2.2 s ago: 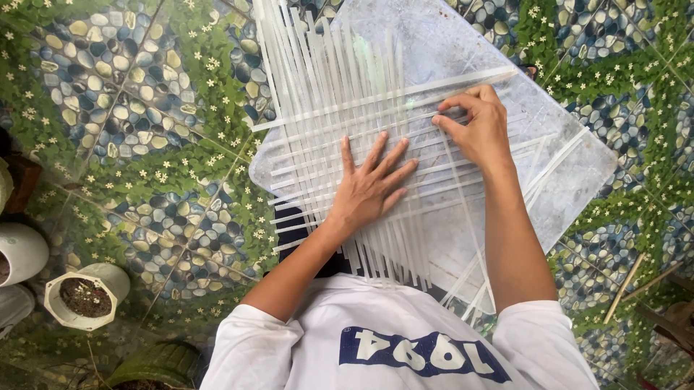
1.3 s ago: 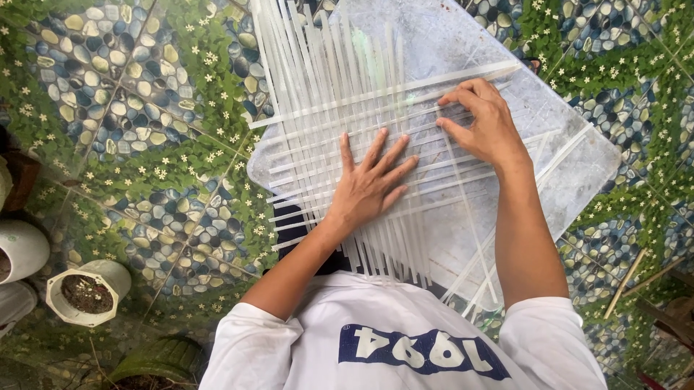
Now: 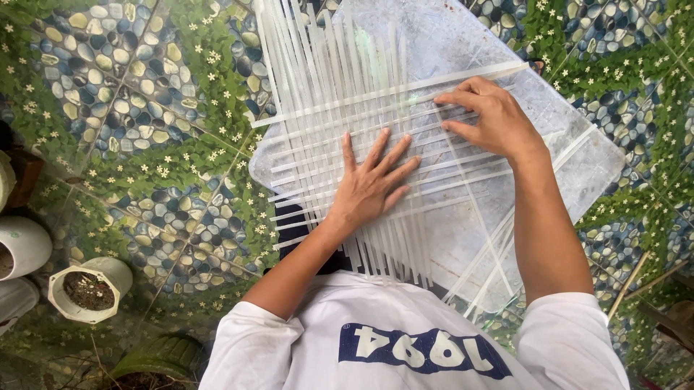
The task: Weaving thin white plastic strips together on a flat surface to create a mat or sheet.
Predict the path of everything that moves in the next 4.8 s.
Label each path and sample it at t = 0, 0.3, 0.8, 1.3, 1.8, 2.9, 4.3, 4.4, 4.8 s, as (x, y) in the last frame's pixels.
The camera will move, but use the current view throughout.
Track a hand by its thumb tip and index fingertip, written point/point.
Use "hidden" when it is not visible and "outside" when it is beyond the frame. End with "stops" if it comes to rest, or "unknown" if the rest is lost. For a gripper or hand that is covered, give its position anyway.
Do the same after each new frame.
woven mat of white plastic strips: (351, 149) (351, 149) (351, 149) (351, 149) (351, 149) (351, 149) (350, 146) (347, 141) (346, 134)
thin white plastic strip: (471, 195) (471, 195) (444, 198) (441, 196) (441, 188) (417, 138) stops
left hand: (407, 187)/(420, 157) (408, 187)/(419, 157) (411, 188)/(419, 155) (411, 187)/(419, 155) (410, 187)/(419, 155) (408, 188)/(418, 154) (412, 181)/(417, 142) (417, 174)/(414, 132) (414, 101)/(405, 54)
right hand: (448, 128)/(438, 100) (448, 127)/(435, 103) (444, 122)/(443, 97) (433, 118)/(435, 98) (420, 92)/(415, 92) (407, 43)/(403, 43) (428, 85)/(414, 64) (427, 86)/(412, 62) (425, 68)/(414, 56)

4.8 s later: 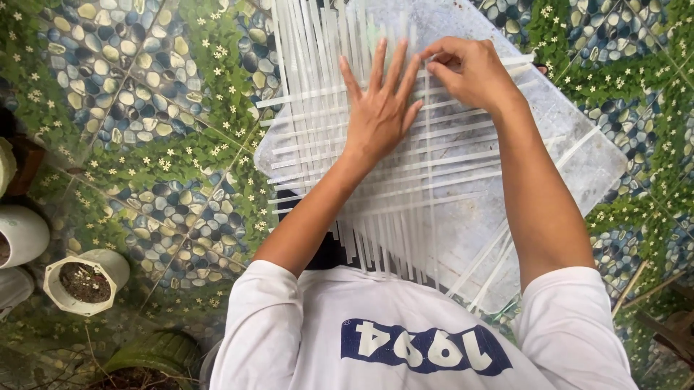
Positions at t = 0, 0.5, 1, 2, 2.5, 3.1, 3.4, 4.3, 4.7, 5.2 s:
left hand: (424, 99)/(417, 52) (414, 103)/(426, 69) (415, 104)/(427, 74) (413, 105)/(422, 74) (413, 103)/(423, 73) (411, 101)/(415, 67) (408, 102)/(406, 68) (404, 104)/(403, 73) (401, 103)/(399, 76) (397, 97)/(397, 78)
right hand: (436, 67)/(426, 55) (434, 69)/(424, 54) (433, 62)/(424, 55) (427, 64)/(420, 51) (428, 70)/(422, 54) (424, 198)/(428, 184) (434, 216)/(435, 205) (446, 136)/(453, 112) (421, 84)/(426, 60) (432, 77)/(426, 61)

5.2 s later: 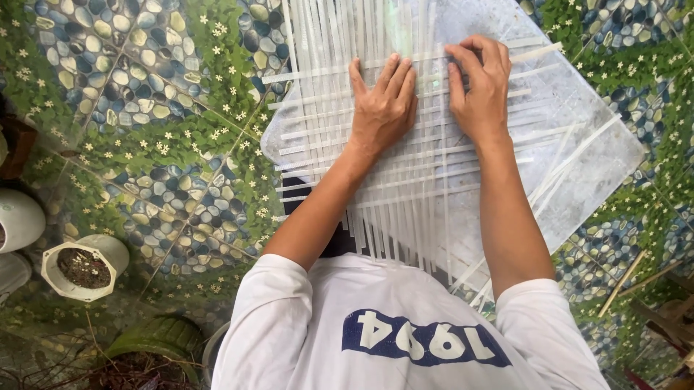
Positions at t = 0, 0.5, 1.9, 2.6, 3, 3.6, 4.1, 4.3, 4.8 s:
thin white plastic strip: (444, 133) (444, 133) (442, 131) (438, 130) (440, 131) (434, 128) (431, 128) (434, 121) (434, 121)
right hand: (450, 67)/(446, 50) (456, 83)/(454, 62) (440, 214)/(449, 201) (442, 198)/(444, 189) (481, 160)/(485, 143) (452, 147)/(450, 132) (473, 131)/(472, 116) (466, 133)/(466, 118) (517, 177)/(534, 155)

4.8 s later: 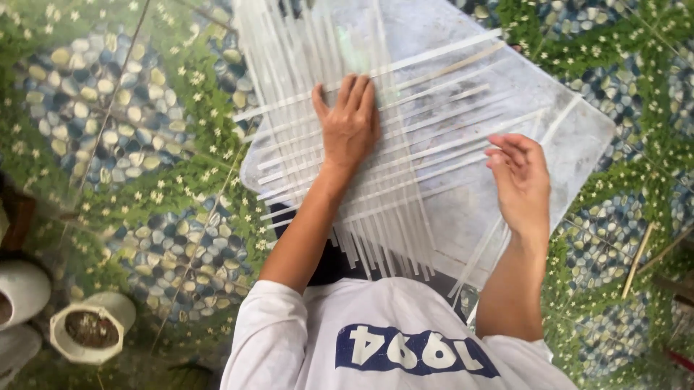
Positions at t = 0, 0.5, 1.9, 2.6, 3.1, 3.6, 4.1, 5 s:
thin white plastic strip: hidden (522, 198) (522, 198) (520, 205) (564, 244) (650, 323) (483, 248) (482, 252)
left hand: (369, 100)/(371, 80) (392, 135)/(398, 98) (406, 150)/(404, 111) (405, 151)/(401, 113) (412, 155)/(404, 115) (417, 163)/(418, 123) stops
right hand: (494, 162)/(505, 137) (513, 210)/(521, 198) (495, 291)/(491, 284) (539, 221)/(547, 222) (597, 261)/(613, 246) outside/(684, 324) (505, 278)/(499, 259) (503, 261)/(494, 243)

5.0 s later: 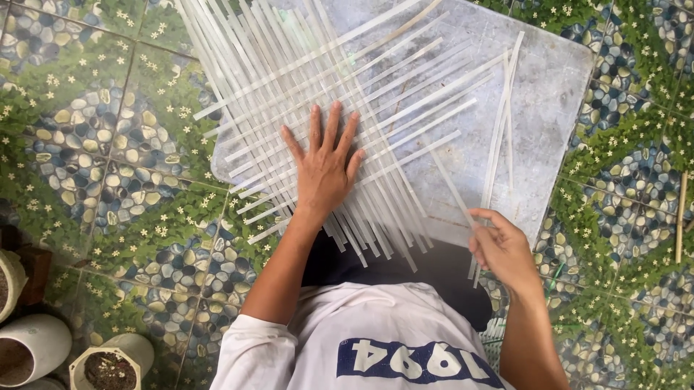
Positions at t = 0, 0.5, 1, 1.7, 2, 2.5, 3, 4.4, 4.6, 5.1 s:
thin white plastic strip: (477, 232) (469, 225) (466, 216) (467, 206) (449, 219) (443, 217) (444, 217) (455, 203) (456, 206) (453, 199)
right hand: (480, 228)/(468, 213) (473, 232)/(471, 223) (470, 221)/(467, 212) (475, 208)/(469, 199) (456, 201)/(455, 198) (417, 133)/(420, 107) (415, 120)/(421, 110) (414, 120)/(418, 107) (415, 120)/(413, 117) (406, 116)/(403, 115)

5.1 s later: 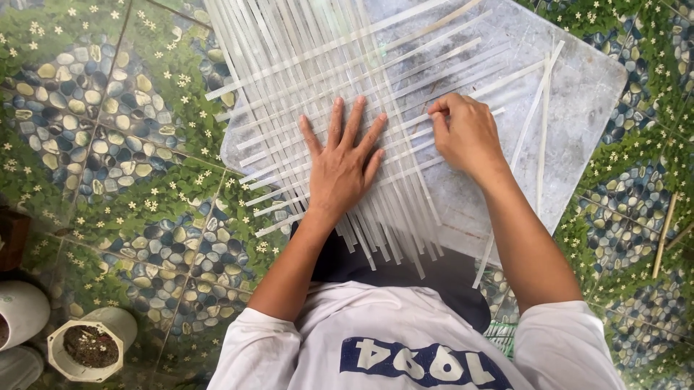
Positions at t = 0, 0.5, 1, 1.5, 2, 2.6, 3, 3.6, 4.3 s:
thin white plastic strip: (477, 210) (462, 209) (466, 207) (469, 206) (471, 204) (471, 203) (471, 202) (452, 209) (451, 200)
right hand: (439, 119)/(435, 117) (418, 112)/(417, 108) (422, 121)/(422, 105) (423, 124)/(419, 102) (424, 123)/(419, 106) (425, 122)/(417, 104) (425, 125)/(413, 103) (424, 124)/(421, 99) (422, 93)/(417, 89)

